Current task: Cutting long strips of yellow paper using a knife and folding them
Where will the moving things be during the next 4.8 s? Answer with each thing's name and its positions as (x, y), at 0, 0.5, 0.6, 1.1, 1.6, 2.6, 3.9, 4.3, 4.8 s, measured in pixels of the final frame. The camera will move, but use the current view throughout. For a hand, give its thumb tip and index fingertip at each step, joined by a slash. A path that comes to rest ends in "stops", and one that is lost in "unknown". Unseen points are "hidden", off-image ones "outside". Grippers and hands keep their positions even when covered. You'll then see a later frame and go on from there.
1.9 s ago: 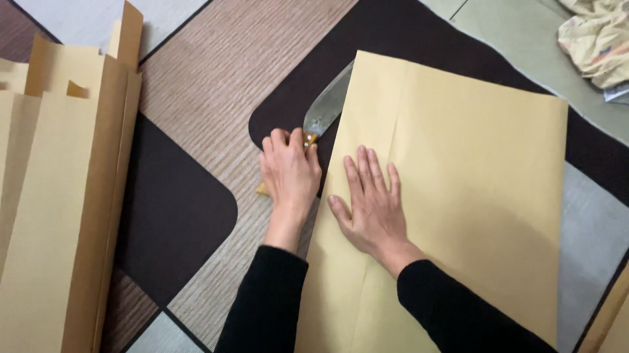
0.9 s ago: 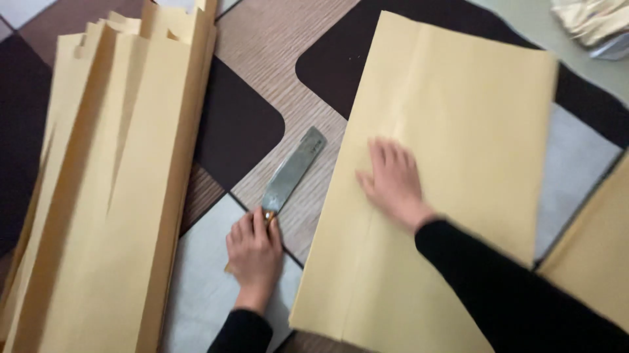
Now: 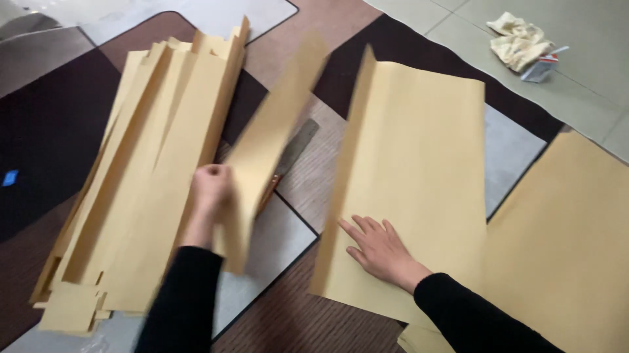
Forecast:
large yellow paper sheet: (413, 191) (420, 185) (420, 185) (409, 185) (403, 183) (400, 179) (391, 180) (396, 183) (397, 185)
long yellow paper strip: (263, 147) (162, 181) (167, 182) (168, 169) (173, 177) (170, 159) (179, 172) stops
left hand: (225, 168)/(227, 171) (123, 234)/(127, 238) (129, 232)/(134, 244) (133, 206)/(132, 214) (162, 212)/(167, 202) (197, 147)/(188, 127) (330, 268)/(333, 236) (325, 276)/(331, 245) (325, 275)/(332, 247)
right hand: (347, 248)/(340, 223) (337, 241)/(337, 227) (336, 244)/(337, 228) (327, 258)/(329, 239) (326, 259)/(327, 241) (322, 250)/(322, 220) (346, 266)/(347, 231) (346, 273)/(354, 237) (348, 273)/(355, 238)

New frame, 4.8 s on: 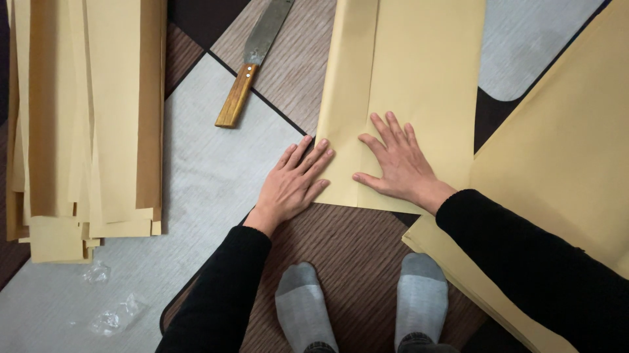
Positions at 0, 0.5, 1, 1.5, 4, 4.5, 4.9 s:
large yellow paper sheet: (409, 69) (410, 68) (410, 69) (410, 53) (404, 23) (399, 37) (392, 30)
right hand: (353, 178)/(361, 138) (355, 179)/(362, 140) (355, 180)/(362, 141) (319, 183)/(313, 145) (325, 46)/(336, 8) (320, 109)/(324, 70) (315, 102)/(322, 64)

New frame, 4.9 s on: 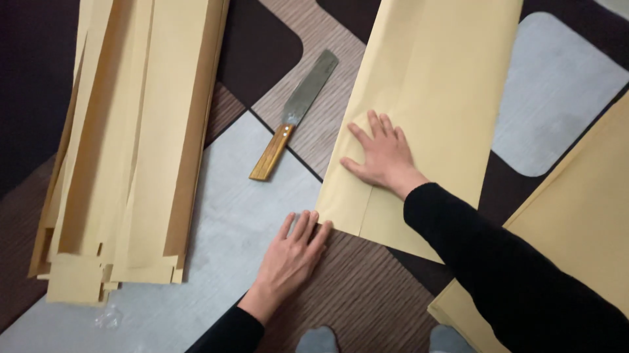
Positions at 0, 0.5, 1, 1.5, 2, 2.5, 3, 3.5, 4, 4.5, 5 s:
wooden-handled knife: (294, 114) (292, 114) (306, 268) (314, 275) (318, 233) (317, 239) (308, 248) (307, 224) (315, 177) (316, 168) (313, 173)
left hand: (325, 244)/(328, 223) (291, 154)/(276, 129) (293, 297)/(283, 276) (307, 305)/(296, 283) (320, 256)/(305, 239) (317, 265)/(301, 246) (307, 274)/(292, 256) (306, 251)/(294, 233) (314, 204)/(300, 187) (345, 206)/(342, 197) (309, 194)/(292, 178)
right hand: (341, 162)/(350, 126) (340, 159)/(350, 126) (352, 143)/(349, 126) (351, 141)/(348, 126) (347, 148)/(350, 126) (346, 151)/(351, 127) (346, 153)/(351, 127) (347, 154)/(352, 126) (346, 157)/(353, 125) (365, 73)/(373, 66) (366, 53)/(374, 28)

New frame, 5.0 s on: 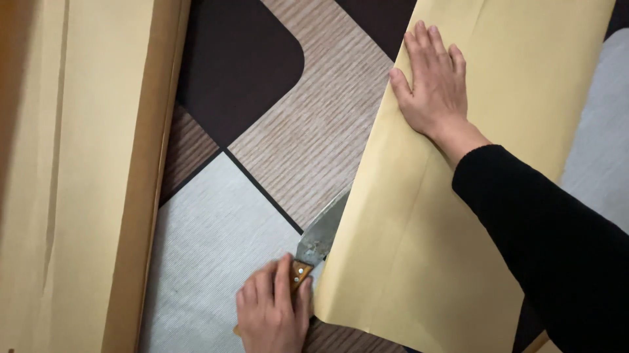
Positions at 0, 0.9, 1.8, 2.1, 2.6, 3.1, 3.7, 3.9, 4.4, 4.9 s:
wooden-handled knife: (313, 243) (332, 196) (366, 82) (382, 35) outside (287, 154) (280, 198) (277, 208) stops
long yellow paper strip: hidden hidden (400, 131) (400, 131) (400, 131) (400, 131) (400, 131) (397, 136) (386, 137) (433, 172)
left hand: (308, 276)/(285, 253) (325, 229)/(310, 208) (359, 116)/(346, 94) (375, 72)/(362, 51) (390, 7)/outside (283, 181)/(263, 163) (284, 229)/(265, 209) (383, 267)/(343, 217) (343, 259)/(339, 245) (394, 278)/(378, 259)
right hand: (393, 70)/(407, 33) (402, 63)/(407, 33) (400, 69)/(408, 36) (397, 71)/(404, 35) (393, 72)/(400, 38) (400, 66)/(409, 72) (398, 248)/(405, 208) (411, 285)/(416, 241) (421, 272)/(422, 238) (426, 241)/(430, 228)

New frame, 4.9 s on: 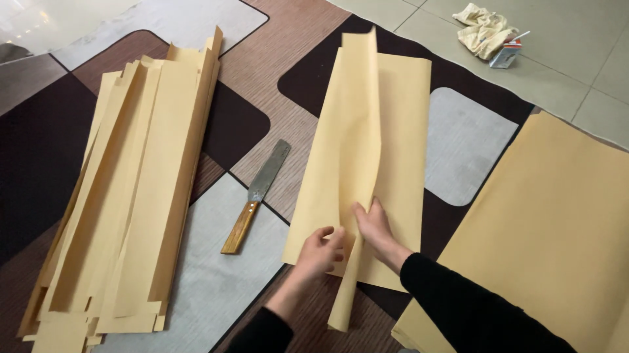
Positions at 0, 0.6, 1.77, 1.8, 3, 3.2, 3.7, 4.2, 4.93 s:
large yellow paper sheet: (388, 167) (378, 160) (356, 158) (355, 159) (369, 177) stops
long yellow paper strip: (360, 172) (191, 181) (161, 181) stops
left hand: (338, 230)/(333, 231) (163, 203)/(169, 203) (297, 242)/(281, 231) (295, 242)/(282, 231) (327, 264)/(330, 235) (326, 264)/(331, 236) stops
right hand: (354, 203)/(359, 200) (350, 240)/(350, 209) (348, 256)/(344, 219) (348, 256)/(344, 220) (350, 230)/(361, 233) (351, 229)/(362, 235) (354, 231)/(365, 237) (355, 232)/(366, 237) (353, 234)/(360, 230)

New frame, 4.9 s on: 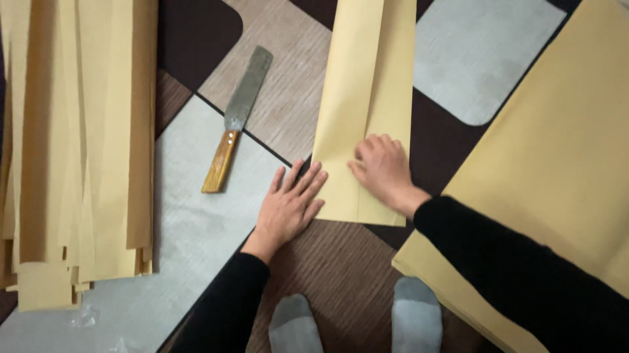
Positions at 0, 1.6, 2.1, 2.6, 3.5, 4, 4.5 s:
wooden-handled knife: (237, 118) (237, 118) (237, 118) (237, 118) (237, 118) (242, 128) (299, 250)
large yellow paper sheet: (368, 96) (362, 65) (362, 65) (362, 65) (354, 80) (353, 84) (349, 85)
right hand: (349, 167)/(357, 162) outside outside (308, 65)/(323, 37) (332, 126)/(328, 107) (328, 116)/(328, 108) (321, 108)/(322, 100)

